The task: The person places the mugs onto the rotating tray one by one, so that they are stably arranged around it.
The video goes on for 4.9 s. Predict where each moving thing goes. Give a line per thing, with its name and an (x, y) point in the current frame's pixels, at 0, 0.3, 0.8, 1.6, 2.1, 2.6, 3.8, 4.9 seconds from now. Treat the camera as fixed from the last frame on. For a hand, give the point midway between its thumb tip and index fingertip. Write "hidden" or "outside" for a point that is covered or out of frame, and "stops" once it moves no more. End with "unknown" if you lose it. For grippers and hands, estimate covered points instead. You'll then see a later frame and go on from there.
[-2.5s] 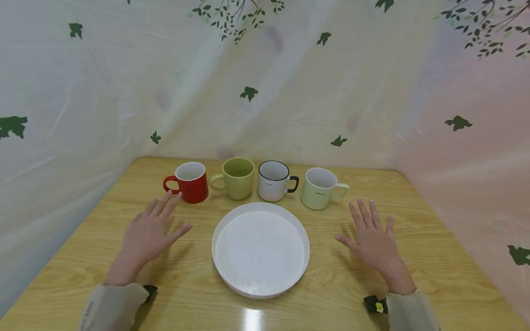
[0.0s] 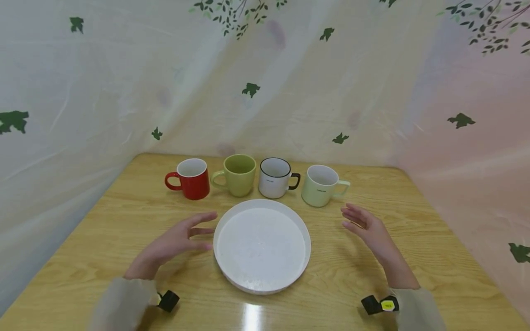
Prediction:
right hand: (345, 211) (345, 211) (344, 211) (339, 214) (342, 204) (349, 191) (346, 182) (338, 187)

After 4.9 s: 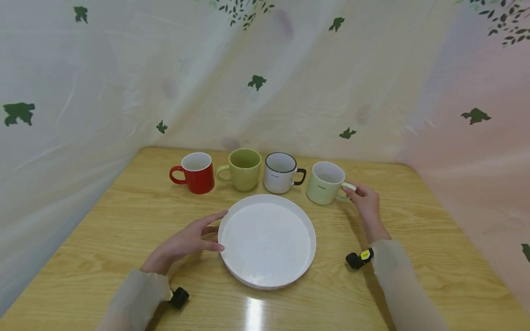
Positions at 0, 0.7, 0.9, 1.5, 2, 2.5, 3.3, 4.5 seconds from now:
pale green mug: (325, 183) (324, 183) (324, 183) (325, 184) (327, 186) (323, 184) (286, 191) (265, 203)
right hand: (345, 184) (342, 184) (342, 184) (342, 185) (348, 186) (344, 185) (308, 191) (287, 198)

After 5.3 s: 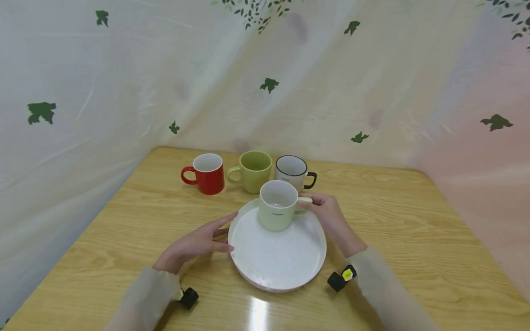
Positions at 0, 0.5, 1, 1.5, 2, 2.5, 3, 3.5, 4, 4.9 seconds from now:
white mug with black rim and handle: (291, 173) (291, 173) (291, 173) (291, 173) (291, 173) (292, 172) (290, 172) (290, 172) (294, 173) (316, 182)
right hand: (299, 198) (300, 195) (310, 188) (324, 179) (318, 174) (308, 173) (307, 173) (307, 173) (313, 176) (337, 182)

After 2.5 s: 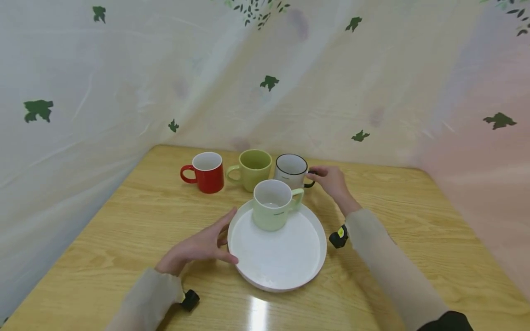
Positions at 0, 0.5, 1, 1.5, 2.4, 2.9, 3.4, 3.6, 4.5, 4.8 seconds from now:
pale green mug: (272, 205) (272, 205) (272, 205) (272, 205) (272, 205) (272, 205) (272, 205) (272, 205) (263, 208) (259, 209)
white mug with black rim and handle: (291, 171) (291, 171) (291, 171) (295, 173) (318, 182) (323, 187) (322, 196) (317, 199) (303, 197) (298, 195)
right hand: (309, 172) (307, 172) (308, 172) (313, 174) (337, 181) (345, 187) (347, 196) (342, 198) (328, 195) (322, 192)

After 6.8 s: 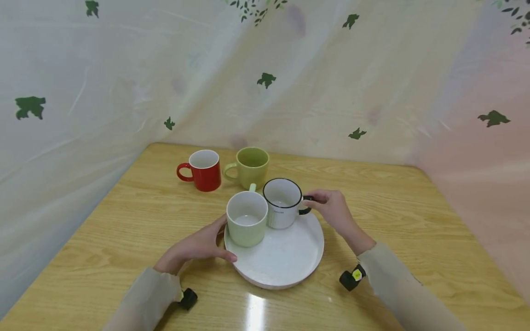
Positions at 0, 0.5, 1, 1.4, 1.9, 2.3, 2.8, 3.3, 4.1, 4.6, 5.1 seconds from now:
right hand: (304, 199) (302, 196) (307, 197) (315, 214) (315, 230) stops

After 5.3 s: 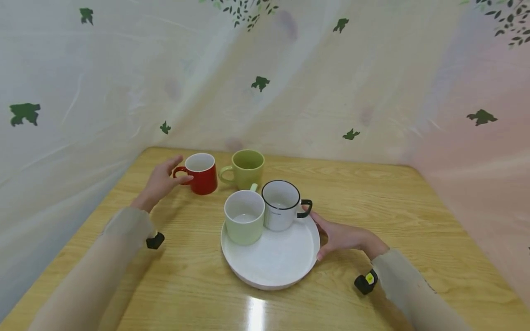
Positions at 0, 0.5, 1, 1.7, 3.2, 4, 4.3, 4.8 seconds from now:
red mug: (201, 174) (201, 174) (202, 174) (203, 175) (203, 175) (193, 178) (191, 182) (196, 192)
left hand: (189, 166) (187, 167) (183, 173) (184, 175) (187, 175) (173, 176) (170, 179) (171, 188)

